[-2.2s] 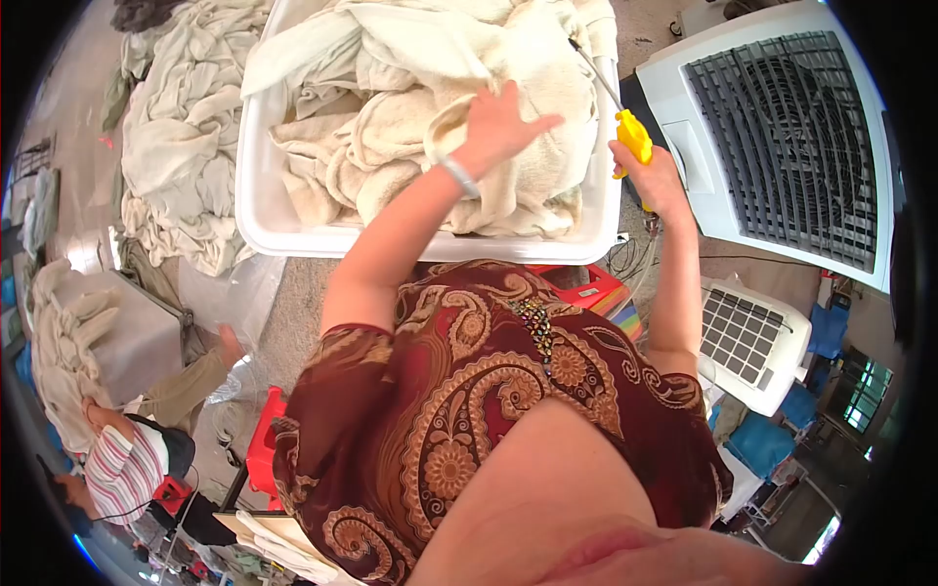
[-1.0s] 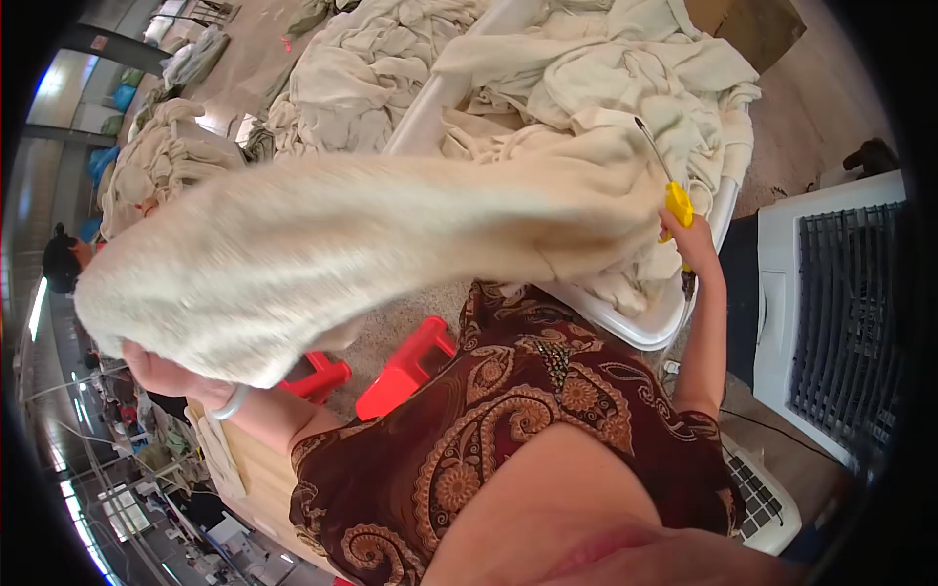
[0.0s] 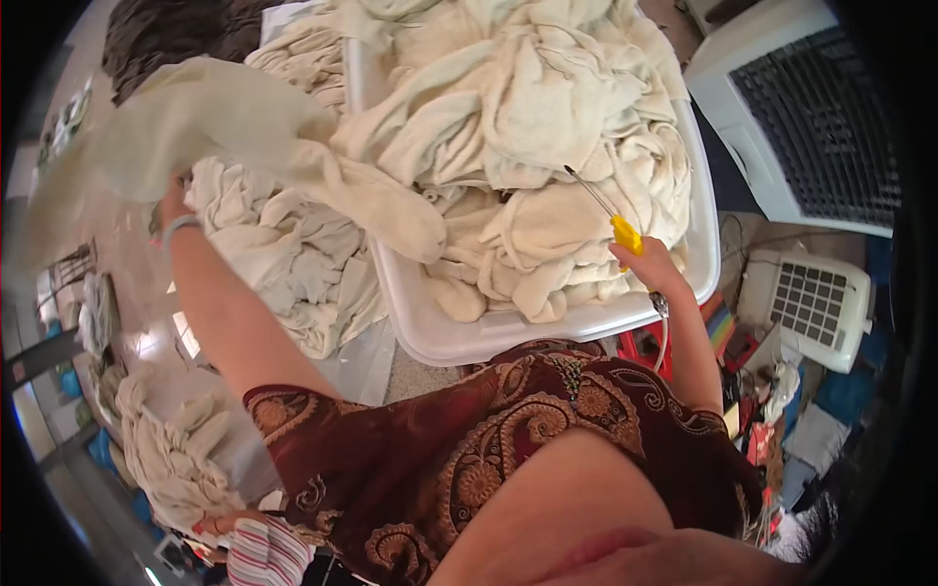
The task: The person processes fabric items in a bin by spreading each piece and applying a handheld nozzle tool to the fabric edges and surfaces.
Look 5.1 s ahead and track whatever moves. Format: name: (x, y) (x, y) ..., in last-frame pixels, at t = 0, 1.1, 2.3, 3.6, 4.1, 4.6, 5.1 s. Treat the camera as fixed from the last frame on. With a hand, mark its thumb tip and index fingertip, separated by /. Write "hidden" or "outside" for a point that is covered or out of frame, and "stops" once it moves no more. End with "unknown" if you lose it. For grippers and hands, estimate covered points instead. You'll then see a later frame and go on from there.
yellow spray gun with long metal nozzle: (624, 233) (688, 237) (721, 264) (706, 223) (676, 175) (713, 177) (750, 186)
cream knit garment with blue stitching: (491, 105) (571, 119) (567, 114) (585, 189) (623, 209) (619, 215) (736, 227)
left hand: (190, 201)/(174, 175) (570, 148)/(574, 132) (540, 103)/(532, 113) (622, 165)/(619, 163) (618, 201)/(607, 193) (554, 81)/(551, 85) unknown
right hand: (614, 246)/(626, 261) (677, 249)/(679, 262) (714, 273)/(710, 279) (700, 237)/(701, 241) (669, 189)/(681, 197) (705, 192)/(710, 204) (743, 199)/(732, 202)

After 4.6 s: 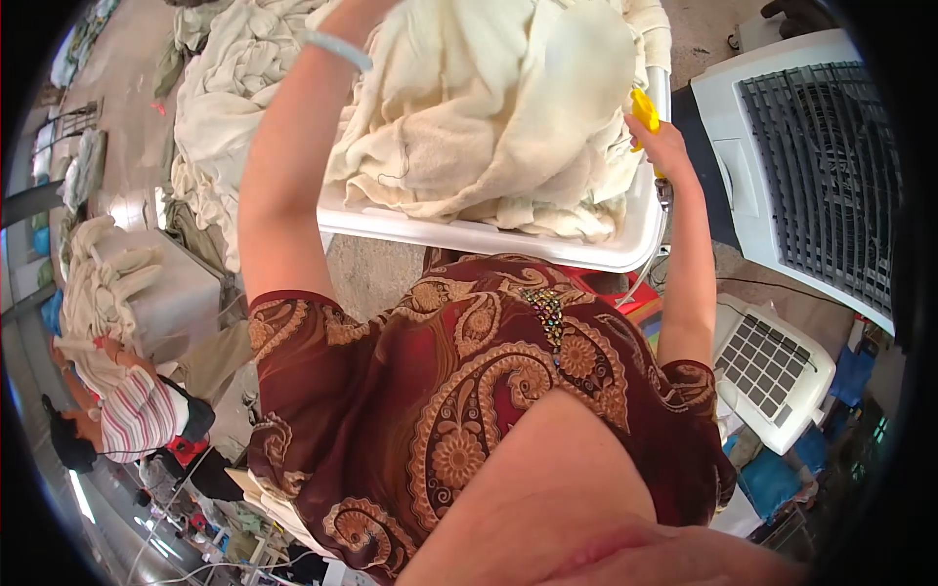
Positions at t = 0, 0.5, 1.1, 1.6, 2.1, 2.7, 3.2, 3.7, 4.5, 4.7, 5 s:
yellow spray gun with long metal nozzle: (643, 110) (678, 113) (675, 142) (696, 176) (642, 179) (627, 200) (610, 211) (573, 213) (525, 234) (518, 234) (510, 232)
cream knit garment with blue stitching: (491, 88) (502, 7) (458, 9) outside (500, 86) (500, 86) (514, 77) (487, 104) stops
right hand: (626, 118)/(638, 144) (660, 116)/(656, 132) (660, 144)/(657, 162) (678, 171)/(669, 186) (626, 187)/(628, 200) (613, 206)/(617, 218) (595, 223)/(604, 227) (561, 227)/(568, 222) (512, 247)/(528, 248) (505, 247)/(525, 252) (497, 244)/(520, 255)

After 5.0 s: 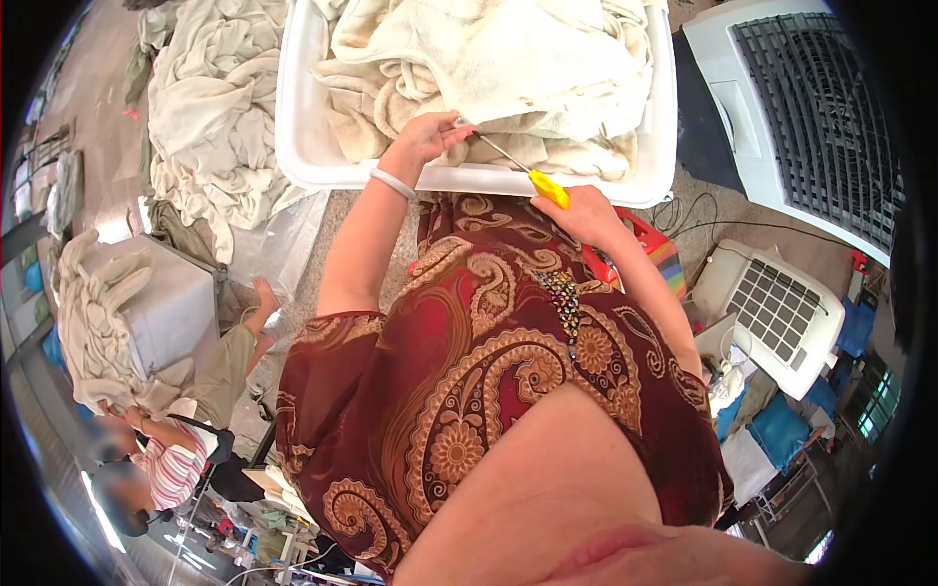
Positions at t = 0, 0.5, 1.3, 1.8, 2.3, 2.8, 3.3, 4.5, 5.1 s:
yellow spray gun with long metal nozzle: (547, 186) (544, 182) (594, 190) (590, 180) (593, 185) (587, 179) (584, 178) (590, 172) (581, 169)
cream knit garment with blue stitching: (506, 62) (509, 62) (526, 59) (524, 89) (523, 81) (522, 72) (496, 86) (530, 67) (528, 70)
left hand: (456, 112)/(462, 115) (447, 110)/(453, 113) (514, 92)/(517, 99) (509, 91)/(510, 93) (509, 93)/(511, 96) (502, 91)/(505, 94) (449, 68)/(455, 68) (508, 78)/(505, 83) (503, 80)/(503, 83)
right hand: (537, 200)/(557, 211) (536, 195)/(560, 207) (583, 196)/(591, 205) (580, 192)/(594, 207) (581, 193)/(597, 211) (574, 191)/(595, 211) (573, 189)/(590, 204) (582, 180)/(599, 201) (571, 180)/(592, 202)

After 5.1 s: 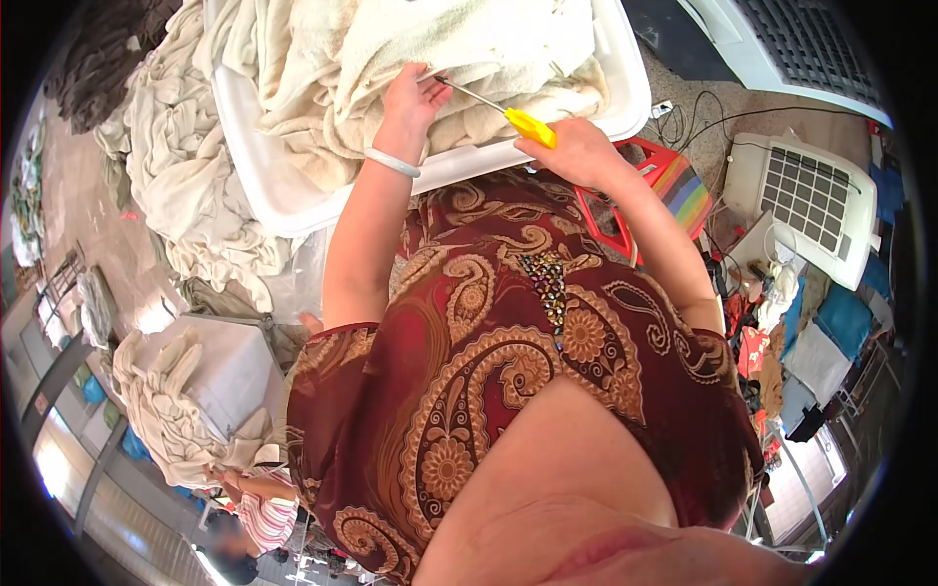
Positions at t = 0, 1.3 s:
yellow spray gun with long metal nozzle: (529, 126) (590, 145)
cream knit garment with blue stitching: (440, 44) (447, 26)
left hand: (421, 65)/(425, 66) (490, 46)/(490, 53)
right hand: (519, 144)/(556, 154) (581, 156)/(595, 164)

